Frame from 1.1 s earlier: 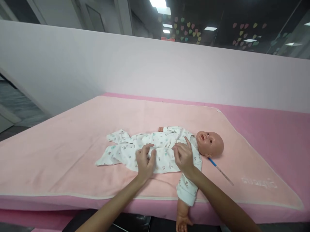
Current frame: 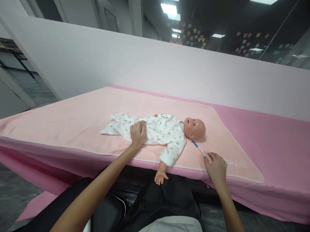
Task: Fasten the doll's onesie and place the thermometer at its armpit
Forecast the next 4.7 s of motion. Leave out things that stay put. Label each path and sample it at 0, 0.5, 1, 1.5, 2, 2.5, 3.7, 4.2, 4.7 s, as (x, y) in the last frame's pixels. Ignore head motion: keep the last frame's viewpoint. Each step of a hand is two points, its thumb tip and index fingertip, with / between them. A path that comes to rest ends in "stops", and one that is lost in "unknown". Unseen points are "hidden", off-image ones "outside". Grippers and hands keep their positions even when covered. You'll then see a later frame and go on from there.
glass thermometer with blue end: (201, 151) (208, 147) (205, 143) (223, 110) (203, 123) (188, 143) hidden (194, 150) (194, 150)
left hand: (143, 125)/(146, 123) (143, 125)/(145, 122) (143, 125)/(145, 122) (143, 126)/(147, 124) (144, 126)/(147, 125) (143, 125)/(146, 125) (175, 126)/(177, 125) stops
right hand: (206, 156)/(207, 155) (212, 145)/(210, 147) (202, 142)/(202, 147) (213, 109)/(208, 114) (200, 122)/(200, 127) (200, 133)/(199, 138) (179, 126)/(172, 119) (179, 127)/(173, 124) (178, 127)/(174, 122)

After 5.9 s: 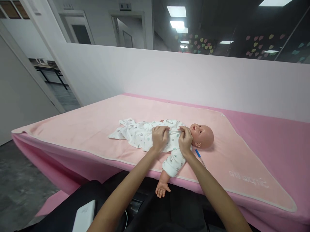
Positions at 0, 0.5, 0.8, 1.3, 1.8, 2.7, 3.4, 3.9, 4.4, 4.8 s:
left hand: (166, 130)/(170, 130) (170, 135)/(172, 135) (169, 133)/(171, 134) (172, 133)/(173, 131) (172, 133)/(173, 133) (156, 134)/(158, 134) (157, 134)/(159, 135) (158, 132)/(160, 133) (160, 133)/(160, 133) (155, 132)/(158, 130)
right hand: (185, 133)/(179, 128) (184, 134)/(177, 131) (178, 134)/(173, 134) stops

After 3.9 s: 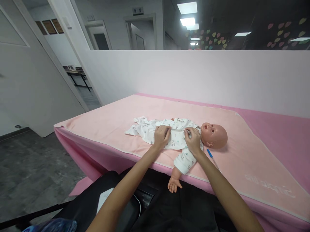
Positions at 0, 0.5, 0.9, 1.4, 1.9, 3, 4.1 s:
glass thermometer with blue end: (214, 160) (214, 160) (214, 160) (215, 163) (218, 160) (195, 117) hidden
left hand: (169, 130)/(171, 130) (171, 131)/(171, 131) (167, 129)/(169, 128) (190, 129)/(189, 129) (185, 121)/(184, 125) (178, 116)/(182, 115) (182, 119)/(180, 123)
right hand: (186, 131)/(184, 131) (186, 131)/(184, 131) (187, 131)/(183, 131) (219, 169)/(219, 168) (227, 168)/(225, 169) (193, 117)/(194, 121) (223, 124)/(210, 128)

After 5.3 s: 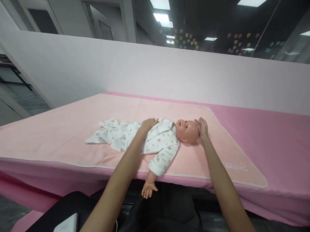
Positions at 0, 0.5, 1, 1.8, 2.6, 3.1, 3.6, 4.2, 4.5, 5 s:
left hand: (158, 120)/(155, 124) (158, 120)/(155, 124) (158, 120)/(155, 124) (158, 120)/(155, 124) (158, 120)/(156, 124) (158, 119)/(156, 123) (157, 113)/(158, 112) (163, 116)/(163, 122) (162, 115)/(162, 119) (161, 114)/(162, 120)

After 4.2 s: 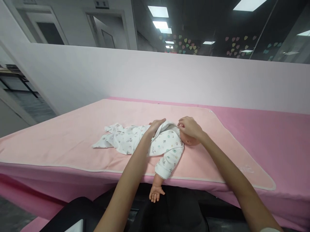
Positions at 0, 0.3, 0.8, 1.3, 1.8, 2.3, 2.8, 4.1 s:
glass thermometer with blue end: hidden hidden hidden (180, 103) (176, 105) (202, 159) stops
left hand: (167, 120)/(167, 125) (165, 118)/(166, 122) (165, 118)/(166, 123) (173, 125)/(173, 123) (175, 132)/(176, 130) (170, 125)/(170, 124) (169, 125)/(170, 123) (171, 132)/(172, 130)
right hand: (181, 125)/(179, 128) (170, 123)/(169, 125) (172, 122)/(170, 124) (190, 102)/(188, 100) (193, 106)/(191, 103) (209, 164)/(207, 162) (171, 133)/(168, 130) (173, 131)/(170, 127)

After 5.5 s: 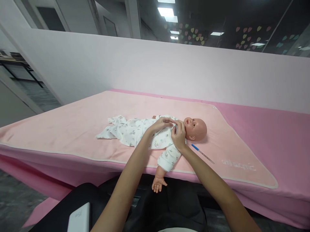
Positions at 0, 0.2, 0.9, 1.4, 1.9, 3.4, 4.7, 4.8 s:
left hand: (174, 126)/(177, 123) (173, 125)/(177, 123) (173, 125)/(175, 124) (173, 125)/(175, 125) (173, 126)/(175, 124) (161, 129)/(164, 127) stops
right hand: (176, 127)/(172, 122) (176, 127)/(172, 122) (176, 128)/(172, 125) (177, 128)/(172, 125) (177, 127)/(173, 123) (164, 127)/(162, 128) (167, 127)/(162, 127) (167, 127)/(162, 127)

